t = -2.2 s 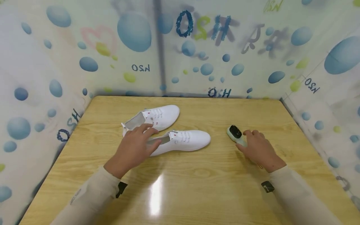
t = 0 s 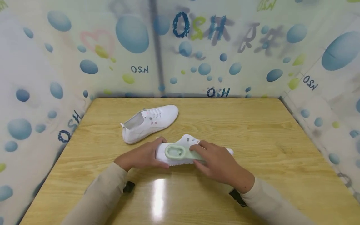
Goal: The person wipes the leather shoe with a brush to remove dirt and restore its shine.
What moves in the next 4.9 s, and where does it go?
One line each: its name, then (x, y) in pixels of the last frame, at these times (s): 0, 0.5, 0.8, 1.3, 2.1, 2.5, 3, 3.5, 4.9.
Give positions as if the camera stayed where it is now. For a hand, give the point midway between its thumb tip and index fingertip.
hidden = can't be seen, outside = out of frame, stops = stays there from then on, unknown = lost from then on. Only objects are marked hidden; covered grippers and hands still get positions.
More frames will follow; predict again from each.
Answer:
pale green shoe brush: (184, 153) (179, 149) (178, 150) (176, 151) (174, 153) (175, 155) (179, 156) (184, 155) (185, 155)
right hand: (188, 156) (185, 153) (183, 153) (181, 155) (180, 159) (181, 159) (185, 159) (188, 158) (188, 156)

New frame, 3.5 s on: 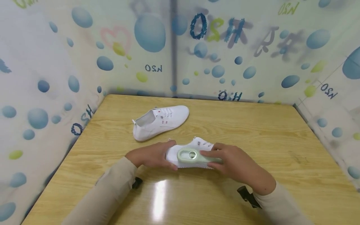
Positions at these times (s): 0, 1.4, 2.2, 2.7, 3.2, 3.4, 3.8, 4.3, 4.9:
pale green shoe brush: (197, 156) (198, 156) (203, 157) (196, 157) (205, 157) (198, 156) (196, 157) (203, 157) (207, 156)
right hand: (200, 160) (200, 158) (204, 158) (199, 159) (207, 158) (201, 159) (199, 158) (205, 158) (207, 157)

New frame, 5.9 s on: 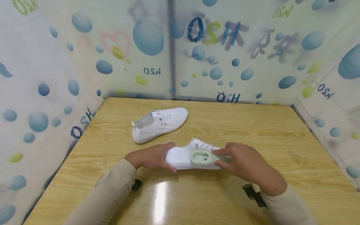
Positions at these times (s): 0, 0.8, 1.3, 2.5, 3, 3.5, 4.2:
pale green shoe brush: (209, 158) (209, 158) (202, 158) (216, 157) (206, 158) (222, 154) (215, 155)
right hand: (210, 159) (209, 159) (202, 158) (214, 157) (207, 158) (223, 155) (216, 158)

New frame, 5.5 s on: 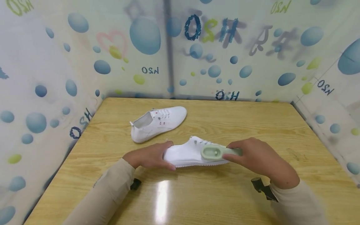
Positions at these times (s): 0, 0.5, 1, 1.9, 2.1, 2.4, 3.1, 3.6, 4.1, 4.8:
white leather lace-up shoe: (198, 154) (198, 153) (200, 153) (200, 152) (199, 152) (197, 149) (195, 160) (194, 160) (192, 158) (194, 156)
pale green shoe brush: (220, 153) (220, 153) (230, 153) (236, 148) (233, 146) (229, 143) (230, 154) (227, 157) (229, 159) (230, 153)
left hand: (172, 161) (172, 161) (171, 161) (171, 161) (171, 159) (168, 153) (166, 156) (170, 164) (165, 161) (167, 163)
right hand: (220, 155) (220, 155) (229, 155) (236, 151) (234, 149) (232, 149) (230, 159) (228, 163) (229, 165) (229, 161)

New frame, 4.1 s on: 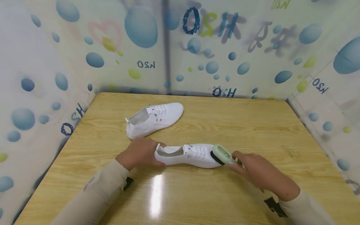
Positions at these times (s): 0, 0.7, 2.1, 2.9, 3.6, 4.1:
pale green shoe brush: (226, 157) (227, 151) (225, 148) (226, 147) (230, 151) (225, 148)
right hand: (226, 163) (226, 159) (225, 157) (226, 157) (230, 160) (225, 156)

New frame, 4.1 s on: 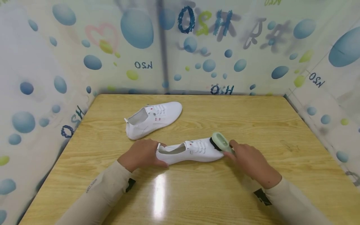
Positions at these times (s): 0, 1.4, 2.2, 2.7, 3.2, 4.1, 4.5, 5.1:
white leather lace-up shoe: (190, 151) (190, 150) (195, 145) (193, 141) (193, 143) (189, 149) (190, 148) (189, 152)
pale green shoe brush: (224, 144) (225, 144) (231, 136) (231, 133) (231, 137) (205, 141) (209, 140) (187, 141)
left hand: (164, 158) (164, 157) (165, 146) (163, 139) (169, 144) (163, 139) stops
right hand: (224, 152) (225, 151) (232, 142) (231, 138) (232, 140) (204, 142) (209, 141) (186, 143)

